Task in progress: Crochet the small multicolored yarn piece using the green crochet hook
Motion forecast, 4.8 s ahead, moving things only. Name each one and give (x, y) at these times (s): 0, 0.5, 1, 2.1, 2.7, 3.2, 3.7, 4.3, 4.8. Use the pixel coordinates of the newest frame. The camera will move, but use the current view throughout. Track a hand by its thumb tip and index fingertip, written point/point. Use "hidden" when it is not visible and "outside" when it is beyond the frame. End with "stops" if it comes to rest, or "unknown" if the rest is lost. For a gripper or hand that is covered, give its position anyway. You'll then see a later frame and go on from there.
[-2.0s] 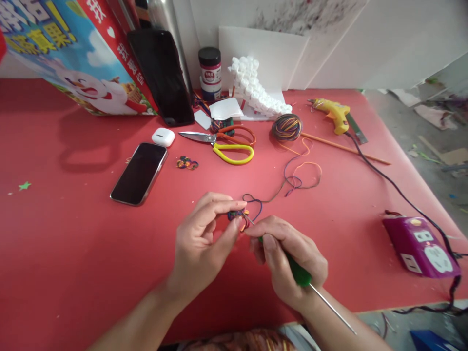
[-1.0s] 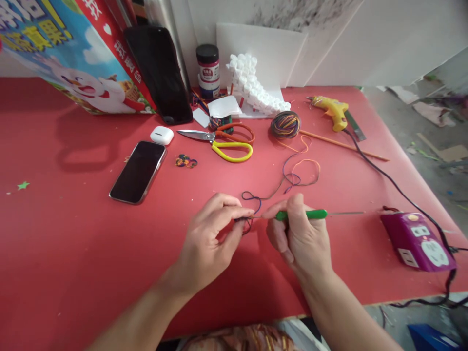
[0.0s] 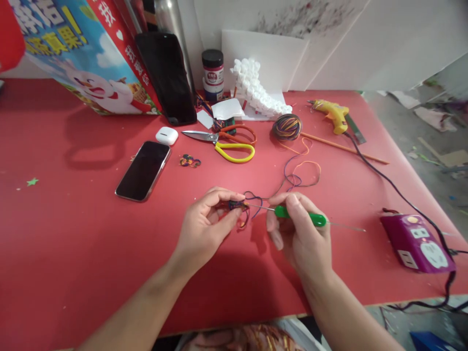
green crochet hook: (303, 216) (297, 245) (294, 245) (291, 244) (266, 193) (257, 199) stops
small multicolored crochet piece with trailing yarn: (236, 205) (235, 205) (234, 205) (232, 202) (216, 169) (216, 172) stops
left hand: (241, 209)/(244, 203) (236, 209)/(242, 202) (237, 208)/(241, 204) (236, 206)/(238, 201) (225, 172)/(221, 165) (219, 175)/(221, 169) stops
right hand: (286, 198)/(269, 208) (267, 223)/(255, 224) (265, 225)/(253, 224) (262, 224)/(250, 223) (243, 181)/(234, 182) (236, 188)/(226, 188) stops

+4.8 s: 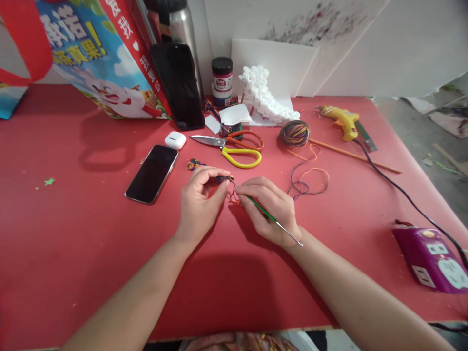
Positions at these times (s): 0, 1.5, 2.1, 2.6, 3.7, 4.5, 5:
green crochet hook: (262, 209) (262, 211) (260, 211) (260, 212) (238, 194) (248, 242) (244, 224)
small multicolored crochet piece with trailing yarn: (224, 179) (225, 180) (225, 180) (226, 180) (222, 178) (240, 195) (227, 181)
left hand: (229, 180)/(230, 177) (229, 182)/(230, 178) (233, 182)/(228, 175) (236, 182)/(232, 176) (230, 179)/(228, 175) (257, 202)/(249, 198) (242, 187)/(234, 184)
right hand: (243, 197)/(232, 196) (243, 199)/(232, 198) (242, 200)/(230, 197) (241, 201)/(230, 196) (224, 216)/(230, 216) (263, 185)/(261, 192) (262, 209)/(248, 198)

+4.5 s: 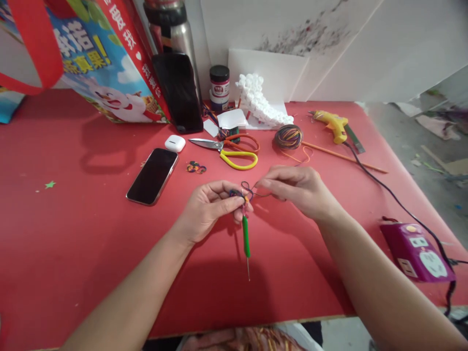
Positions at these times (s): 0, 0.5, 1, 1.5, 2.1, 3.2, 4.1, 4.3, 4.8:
green crochet hook: (246, 237) (242, 221) (261, 216) (257, 215) (252, 216) (247, 214) (277, 204) (282, 203) (277, 201)
small multicolored crochet piece with trailing yarn: (238, 194) (226, 182) (232, 184) (228, 183) (227, 185) (225, 184) (231, 192) (234, 197) (240, 200)
left hand: (253, 200)/(246, 197) (239, 187)/(232, 185) (240, 187)/(237, 184) (235, 185)/(233, 183) (232, 188)/(235, 190) (233, 188)/(231, 188) (237, 194)/(238, 196) (242, 201)/(239, 201) (252, 203)/(249, 202)
right hand: (259, 185)/(257, 191) (258, 207)/(245, 197) (254, 212)/(252, 211) (254, 216)/(248, 208) (248, 217)/(244, 210) (246, 218)/(239, 207) (268, 199)/(271, 218) (273, 198)/(285, 220) (277, 195)/(269, 207)

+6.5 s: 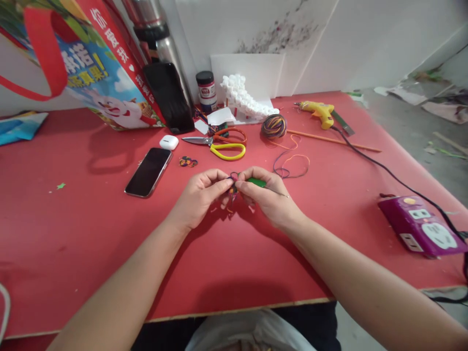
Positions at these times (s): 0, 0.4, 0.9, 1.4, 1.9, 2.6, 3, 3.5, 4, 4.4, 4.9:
green crochet hook: (257, 183) (259, 182) (252, 181) (245, 189) (249, 190) (257, 182) (253, 187) (258, 187) (248, 194) (249, 196) (252, 189)
small multicolored crochet piece with trailing yarn: (233, 185) (233, 180) (229, 182) (220, 174) (215, 173) (217, 172) (229, 183) (228, 181) (222, 179) (220, 180) (233, 197)
left hand: (238, 181)/(231, 187) (245, 182)/(232, 183) (228, 184)/(222, 175) (223, 177)/(217, 167) (222, 175)/(218, 172) (220, 175)/(218, 169) (234, 186)/(230, 174) (232, 186)/(232, 166) (229, 180)/(220, 176) (226, 178)/(219, 175) (240, 195)/(234, 195)
right hand: (234, 181)/(241, 185) (236, 180)/(241, 186) (233, 181)/(236, 189) (217, 198)/(231, 192) (231, 185)/(230, 195) (239, 179)/(235, 183) (232, 185)/(234, 190) (232, 177)/(237, 194) (224, 190)/(228, 201) (231, 194)/(236, 207) (234, 186)/(233, 194)

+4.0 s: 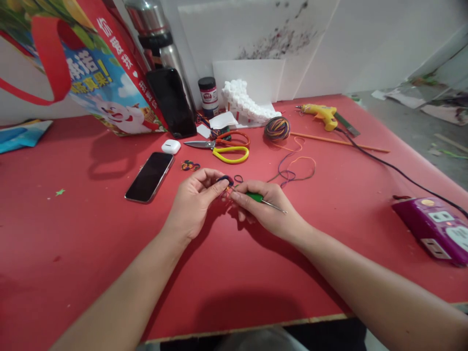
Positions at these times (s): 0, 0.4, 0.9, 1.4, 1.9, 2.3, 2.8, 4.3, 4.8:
green crochet hook: (254, 197) (255, 200) (258, 192) (259, 186) (256, 195) (257, 194) (263, 191) (240, 178) (240, 178)
small multicolored crochet piece with trailing yarn: (227, 182) (224, 183) (239, 201) (243, 206) (234, 195) (235, 189) (233, 185) (240, 211) (235, 200)
left hand: (234, 182)/(224, 179) (231, 181)/(223, 178) (246, 199)/(239, 199) (245, 199)/(244, 201) (243, 190)/(232, 195) (242, 187)/(234, 186) (239, 186)/(232, 185) (250, 207)/(240, 206) (242, 192)/(233, 190)
right hand: (229, 193)/(233, 205) (236, 198)/(242, 212) (239, 190)/(238, 197) (236, 184)/(243, 191) (239, 194)/(236, 200) (237, 192)/(234, 197) (240, 187)/(234, 189) (248, 180)/(239, 176) (235, 196)/(237, 190)

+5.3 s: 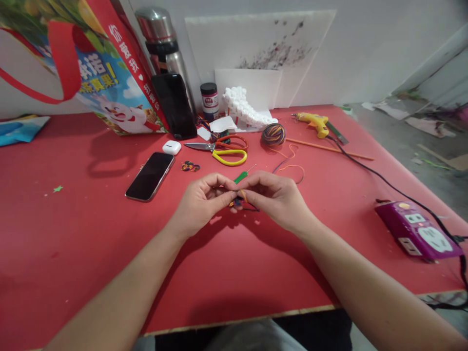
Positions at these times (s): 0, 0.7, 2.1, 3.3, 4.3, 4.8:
left hand: (244, 194)/(234, 192) (245, 205)/(254, 203) (232, 201)/(230, 209) (236, 197)/(234, 201) (240, 198)/(235, 197) (233, 191)/(234, 191)
right hand: (237, 194)/(238, 193) (241, 185)/(246, 188) (236, 193)/(237, 191) (240, 196)/(230, 197) (239, 194)/(232, 198) (237, 190)/(232, 188)

